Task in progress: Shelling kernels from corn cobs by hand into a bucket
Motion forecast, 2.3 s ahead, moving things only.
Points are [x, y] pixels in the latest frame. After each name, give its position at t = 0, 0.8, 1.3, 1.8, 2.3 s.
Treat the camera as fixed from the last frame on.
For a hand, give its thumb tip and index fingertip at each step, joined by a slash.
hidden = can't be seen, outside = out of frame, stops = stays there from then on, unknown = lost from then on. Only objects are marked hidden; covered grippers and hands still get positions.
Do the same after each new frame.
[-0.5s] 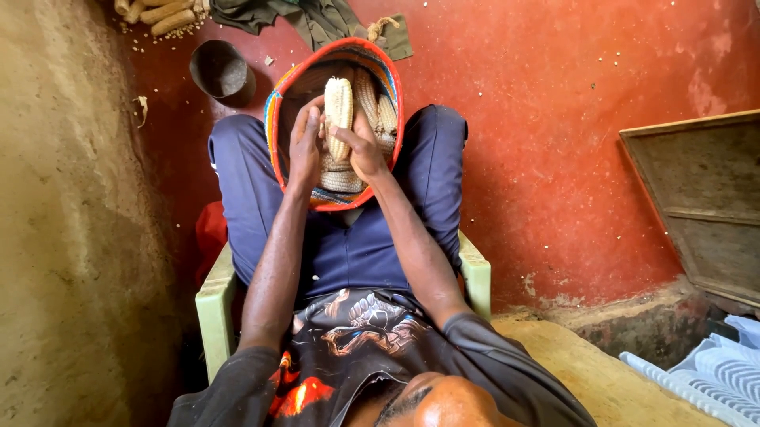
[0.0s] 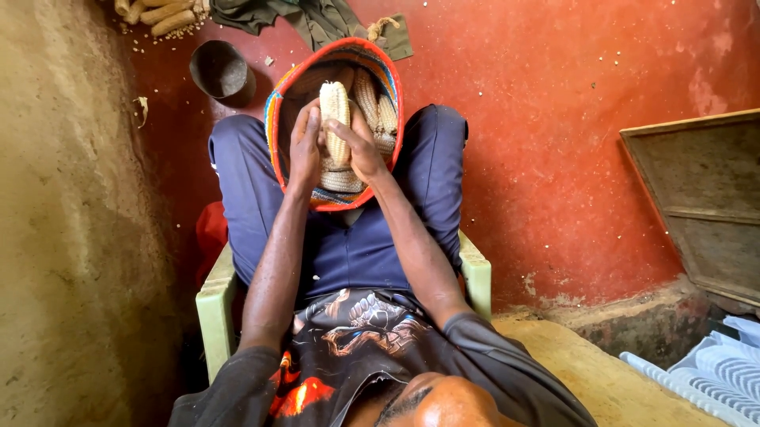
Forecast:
left hand: [315, 114]/[323, 102] [317, 111]/[324, 99] [319, 113]/[324, 97] [337, 123]/[330, 101] [324, 120]/[335, 113]
right hand: [329, 123]/[330, 100] [328, 129]/[330, 96] [330, 119]/[333, 91] [338, 109]/[346, 89] [342, 106]/[332, 96]

